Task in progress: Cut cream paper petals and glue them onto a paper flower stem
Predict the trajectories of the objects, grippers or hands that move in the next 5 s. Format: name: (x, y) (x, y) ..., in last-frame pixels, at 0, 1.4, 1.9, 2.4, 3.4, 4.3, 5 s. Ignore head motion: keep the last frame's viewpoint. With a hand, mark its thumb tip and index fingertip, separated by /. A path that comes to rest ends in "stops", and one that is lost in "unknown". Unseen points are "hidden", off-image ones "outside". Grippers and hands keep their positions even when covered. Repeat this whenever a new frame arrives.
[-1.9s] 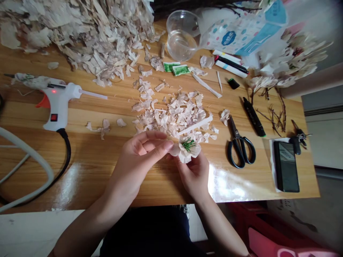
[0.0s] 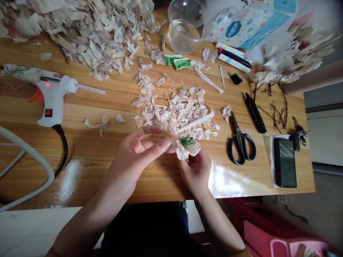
cream paper flower with green center on a twig stem: (185, 146) (181, 138) (185, 149) (183, 168) (184, 174) (181, 135) (175, 141)
left hand: (173, 138)/(164, 133) (174, 144)/(172, 147) (173, 150)/(170, 153) (180, 163)/(165, 163) (186, 173)/(164, 172) (165, 143)/(167, 140) (171, 149)/(164, 148)
right hand: (175, 151)/(177, 147) (171, 162)/(174, 161) (170, 161)/(173, 158) (172, 165)/(172, 170) (175, 165)/(171, 169) (176, 160)/(176, 160) (169, 167)/(171, 167)

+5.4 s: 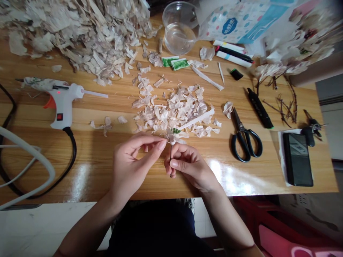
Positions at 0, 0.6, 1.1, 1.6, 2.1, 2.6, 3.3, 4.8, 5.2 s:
cream paper flower with green center on a twig stem: (174, 137) (174, 136) (173, 138) (176, 136) (190, 132) (186, 132) (183, 134) (175, 136) (174, 137)
left hand: (164, 144)/(167, 143) (166, 147)/(168, 140) (167, 147)/(168, 142) (165, 146)/(166, 148) (152, 137)/(161, 148) (158, 144)/(164, 143) (161, 143)/(170, 144) (164, 147)/(168, 148) (160, 145)/(168, 143)
right hand: (169, 162)/(170, 161) (170, 162)/(171, 162) (168, 162)/(170, 163) (171, 161)/(172, 161) (185, 155)/(184, 156) (180, 157)/(179, 157) (178, 159)/(178, 158) (171, 161)/(171, 162) (171, 162)/(170, 162)

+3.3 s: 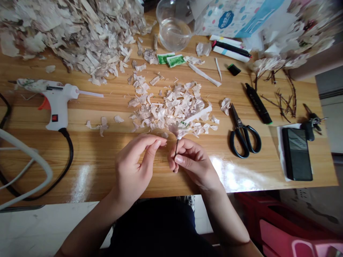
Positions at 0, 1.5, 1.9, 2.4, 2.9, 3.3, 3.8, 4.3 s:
cream paper flower with green center on a twig stem: (179, 132) (170, 134) (170, 135) (172, 134) (172, 134) (208, 125) (196, 129) (172, 155)
left hand: (158, 142)/(166, 142) (160, 145)/(163, 147) (156, 144)/(164, 142) (158, 143)/(165, 140) (158, 141)/(161, 144) (136, 131)/(137, 129) (138, 135)/(140, 130) (137, 136)/(137, 129)
right hand: (174, 157)/(174, 157) (167, 160)/(168, 161) (166, 160)/(167, 160) (168, 159)/(168, 159) (168, 158)/(169, 159) (196, 150)/(193, 151) (181, 153)/(181, 154) (173, 155)/(173, 162)

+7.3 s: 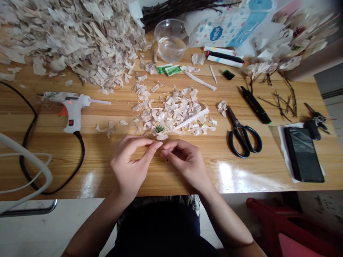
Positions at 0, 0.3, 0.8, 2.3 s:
cream paper flower with green center on a twig stem: (160, 133) (160, 134) (161, 139) (169, 133)
left hand: (157, 141)/(154, 144) (153, 141)/(153, 144) (153, 145)/(153, 148) (155, 143)/(163, 140)

